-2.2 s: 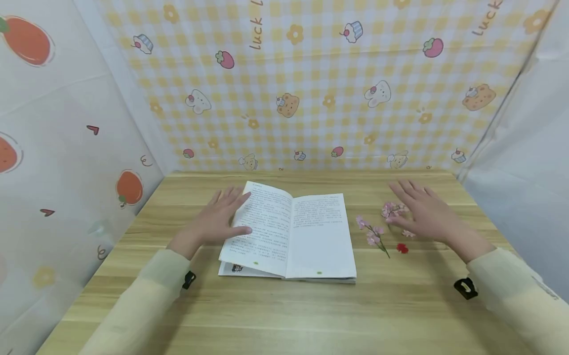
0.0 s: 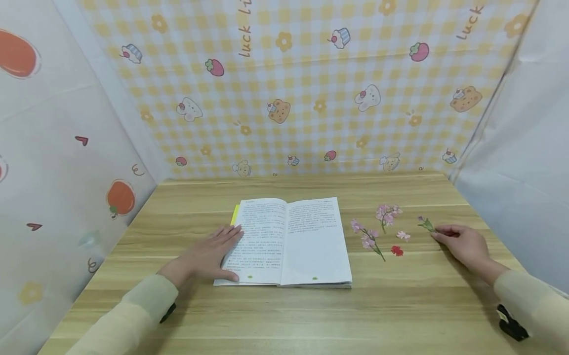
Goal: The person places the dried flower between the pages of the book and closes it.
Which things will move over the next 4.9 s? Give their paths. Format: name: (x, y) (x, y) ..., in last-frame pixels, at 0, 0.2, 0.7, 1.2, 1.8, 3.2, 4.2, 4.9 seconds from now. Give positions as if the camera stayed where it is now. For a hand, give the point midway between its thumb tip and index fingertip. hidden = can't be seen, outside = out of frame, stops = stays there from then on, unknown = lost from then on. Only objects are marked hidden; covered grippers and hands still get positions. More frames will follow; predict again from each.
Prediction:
purple dried flower with green stem: (429, 226) (429, 226) (426, 226) (429, 225) (411, 207) (299, 229) (293, 234) (294, 237)
right hand: (434, 232) (434, 232) (435, 233) (437, 228) (414, 211) (297, 237) (292, 243) (312, 222)

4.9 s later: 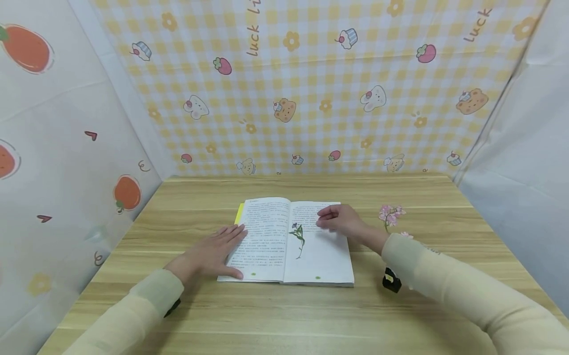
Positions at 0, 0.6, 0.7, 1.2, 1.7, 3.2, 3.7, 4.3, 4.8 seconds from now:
right hand: (315, 221) (332, 206) (332, 205) (331, 208) (331, 208) (308, 223) (279, 249) (275, 264) (272, 266)

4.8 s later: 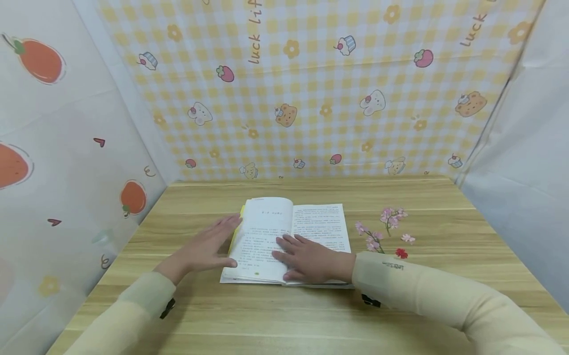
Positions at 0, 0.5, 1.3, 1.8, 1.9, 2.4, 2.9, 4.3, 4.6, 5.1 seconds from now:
small pale pink dried blossom: (408, 239) (408, 239) (408, 239) (408, 239) (408, 239) (408, 239) (408, 239) (407, 238) (406, 234) (377, 218)
left hand: (236, 243) (256, 250) unknown

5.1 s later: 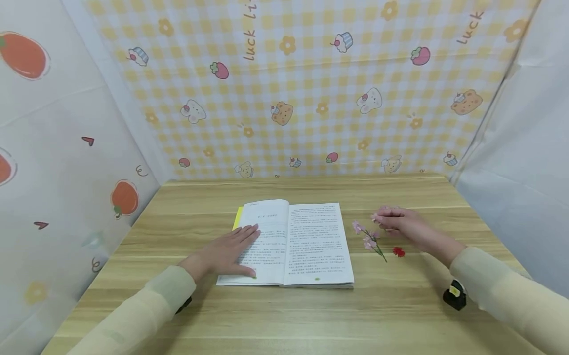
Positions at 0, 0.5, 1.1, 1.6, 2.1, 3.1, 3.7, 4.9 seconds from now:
small pale pink dried blossom: (375, 218) (338, 219) (308, 228) (297, 238) (293, 242) stops
right hand: (373, 220) (337, 221) (306, 230) (295, 240) (291, 243) (301, 228) (320, 208) (327, 209)

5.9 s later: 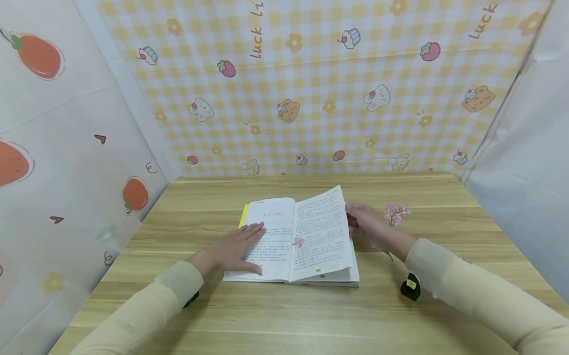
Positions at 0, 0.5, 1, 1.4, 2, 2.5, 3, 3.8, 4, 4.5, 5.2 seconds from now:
right hand: (340, 209) (322, 222) (302, 234) (291, 242) (281, 253) (278, 256) (276, 257) (287, 244) (306, 230) (358, 213) (405, 244)

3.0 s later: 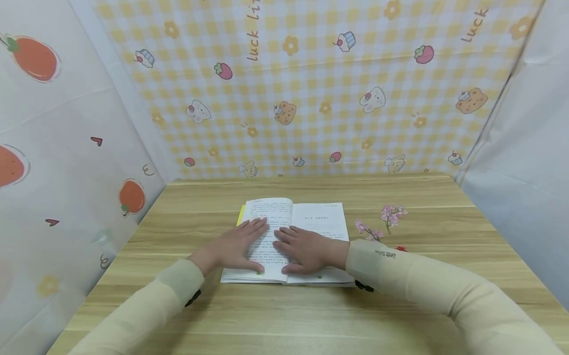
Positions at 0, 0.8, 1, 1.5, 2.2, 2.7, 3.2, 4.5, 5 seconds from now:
small red dried flower: (402, 248) (402, 248) (402, 248) (402, 248) (402, 248) (401, 250) (401, 249) (394, 235) (359, 227)
right hand: (274, 258) (285, 244) (303, 231) (355, 213) (402, 244) (400, 248) (399, 250) (391, 234) (355, 226)

